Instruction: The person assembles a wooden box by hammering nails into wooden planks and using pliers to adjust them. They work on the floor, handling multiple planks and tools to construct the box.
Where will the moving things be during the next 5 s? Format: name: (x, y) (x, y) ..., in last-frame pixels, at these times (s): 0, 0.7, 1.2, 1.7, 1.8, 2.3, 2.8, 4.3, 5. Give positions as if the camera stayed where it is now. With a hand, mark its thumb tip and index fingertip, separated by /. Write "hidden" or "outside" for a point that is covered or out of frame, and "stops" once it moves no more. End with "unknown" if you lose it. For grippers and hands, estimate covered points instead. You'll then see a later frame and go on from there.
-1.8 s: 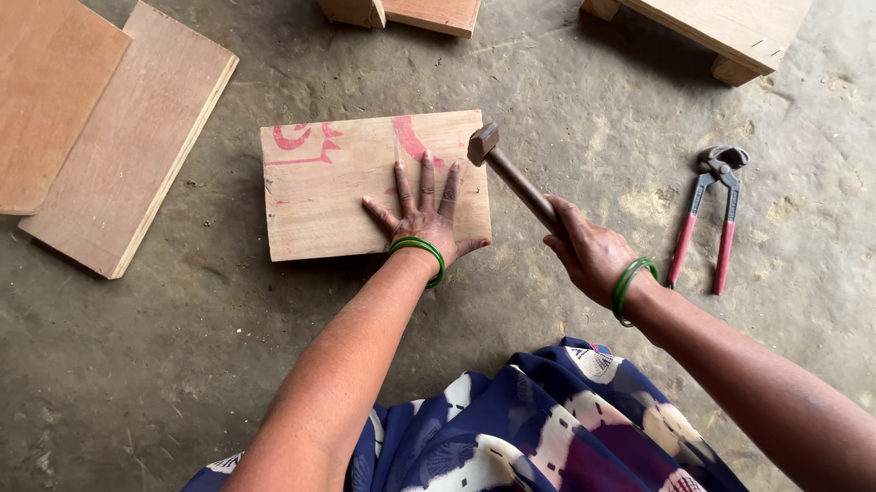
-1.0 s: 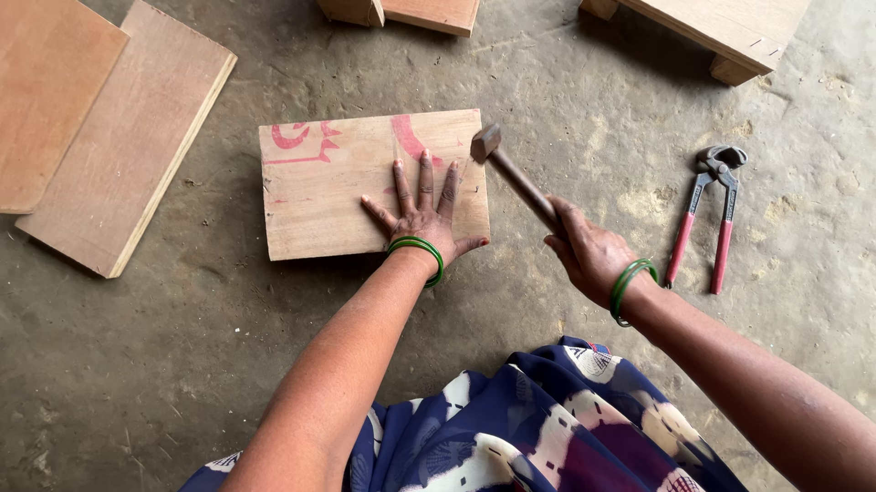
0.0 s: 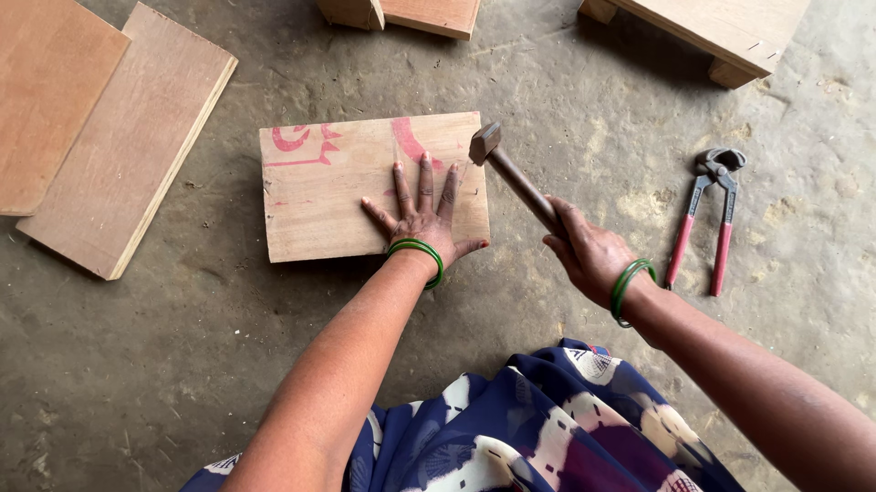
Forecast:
wooden-handled hammer: (547, 217) (549, 217) (549, 218) (551, 218) (549, 221) (548, 220) (547, 217) (558, 233) (567, 219)
right hand: (546, 241)/(551, 199) (549, 243)/(552, 198) (548, 240)/(552, 200) (548, 242)/(555, 202) (547, 242)/(554, 202) (548, 245)/(553, 204) (547, 237)/(551, 198) (556, 256)/(559, 224) (561, 237)/(566, 235)

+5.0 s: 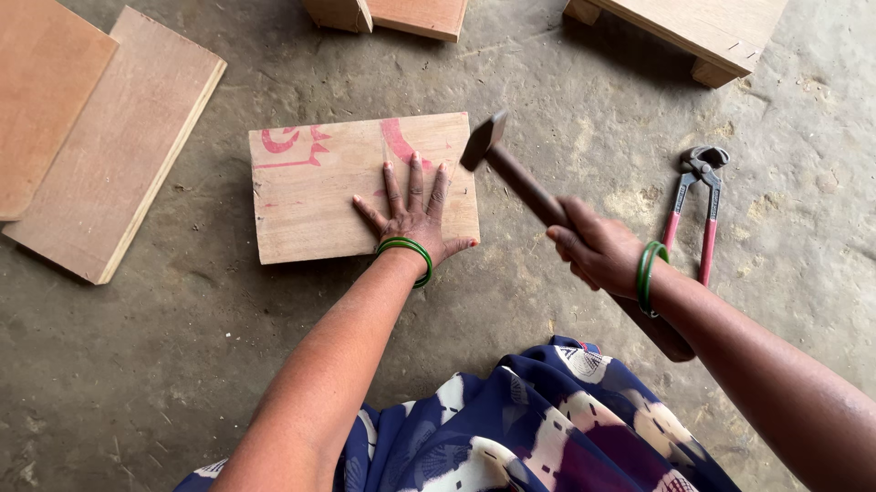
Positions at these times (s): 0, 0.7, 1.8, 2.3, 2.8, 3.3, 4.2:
right hand: (549, 235)/(553, 233) (547, 236)/(549, 230) (543, 239)/(550, 233) (553, 232)/(561, 240) (551, 233)/(561, 237) (558, 246)/(566, 215) (559, 247)/(568, 214)

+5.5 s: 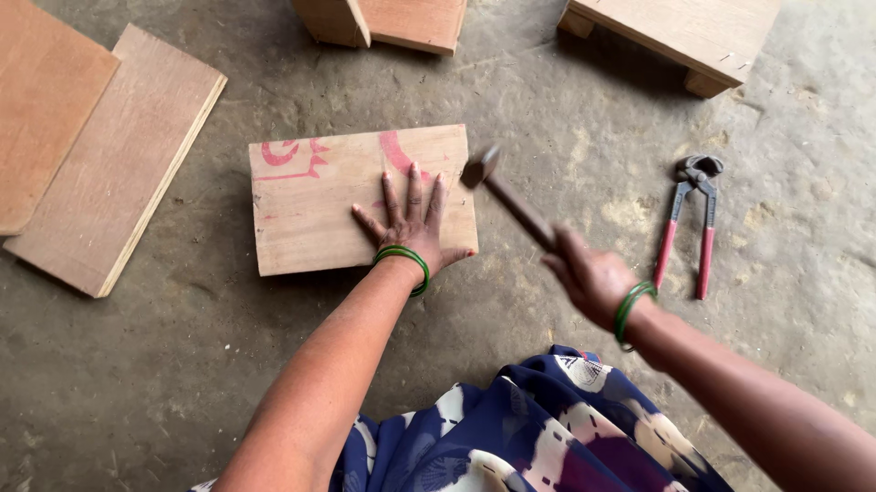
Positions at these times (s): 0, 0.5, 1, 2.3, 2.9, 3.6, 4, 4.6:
wooden-handled hammer: (542, 235) (543, 222) (565, 201) (547, 218) (540, 237) (550, 224) (545, 231) (530, 227)
right hand: (545, 257)/(552, 233) (546, 252)/(557, 225) (564, 235)/(572, 203) (554, 251)/(563, 220) (543, 259)/(554, 242) (551, 254)/(561, 227) (547, 258)/(555, 232) (530, 242)/(540, 225)

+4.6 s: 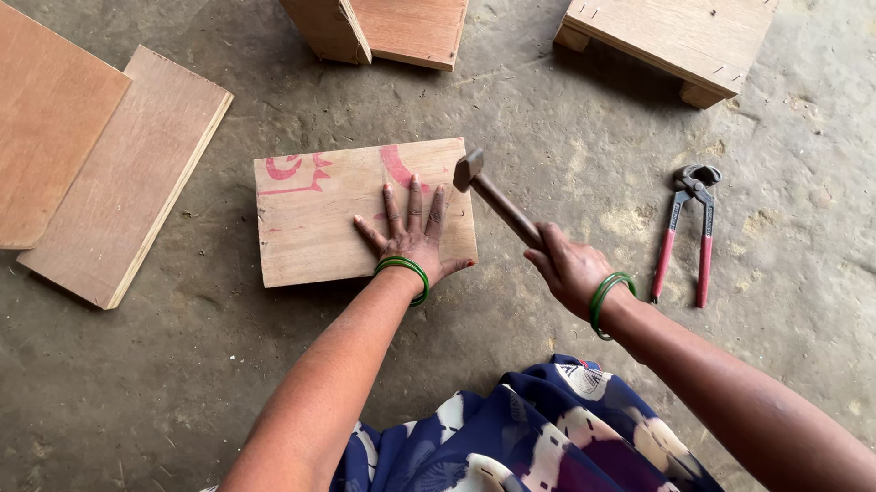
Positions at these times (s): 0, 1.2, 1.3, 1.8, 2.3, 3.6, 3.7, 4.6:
wooden-handled hammer: (530, 236) (531, 233) (542, 224) (564, 245) (592, 262) (567, 259) stops
nailed plywood piece with pink markings: (365, 212) (365, 212) (365, 212) (365, 212) (362, 221) (350, 226) (351, 223) (369, 212)
left hand: (475, 266)/(441, 190) (476, 268)/(440, 190) (475, 267)/(440, 189) (475, 268)/(440, 189) (430, 280)/(434, 207) (359, 312)/(350, 244) (357, 308)/(349, 241) (276, 234)/(280, 217)
right hand: (530, 252)/(540, 235) (534, 247)/(542, 232) (538, 241)/(546, 227) (555, 256)/(551, 249) (608, 291)/(620, 263) (490, 266)/(501, 240) (470, 252)/(487, 228) (468, 240)/(472, 219)

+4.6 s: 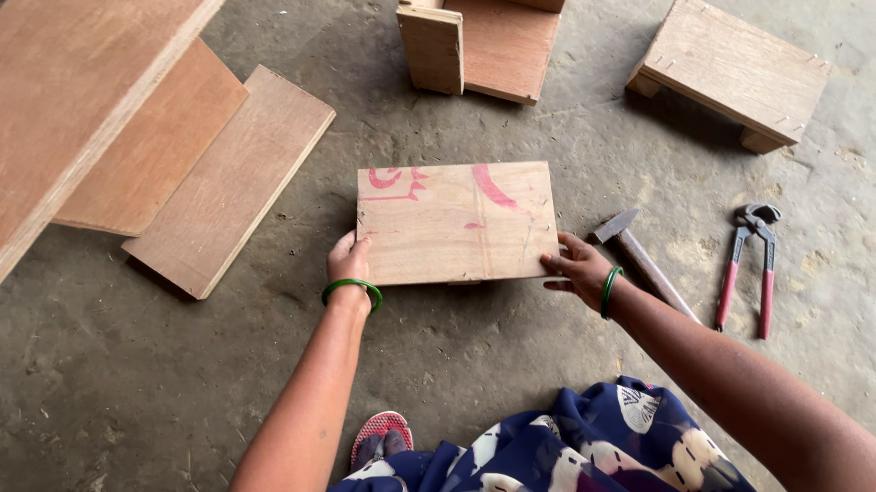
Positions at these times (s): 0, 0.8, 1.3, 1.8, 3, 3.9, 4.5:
nailed plywood piece with pink markings: (457, 223) (472, 215) (462, 213) (454, 208) (544, 191) (596, 231) (641, 209)
left hand: (368, 238)/(369, 224) (386, 230)/(379, 215) (386, 245)/(384, 250) (417, 246)/(419, 247) (494, 212)/(490, 210) (546, 170)/(546, 178) (572, 159)/(565, 163)
right hand: (545, 255)/(544, 238) (557, 254)/(557, 238) (595, 254)/(597, 243) (625, 284)/(631, 238) (715, 280)/(711, 284) (667, 250)/(649, 237) (703, 236)/(690, 228)

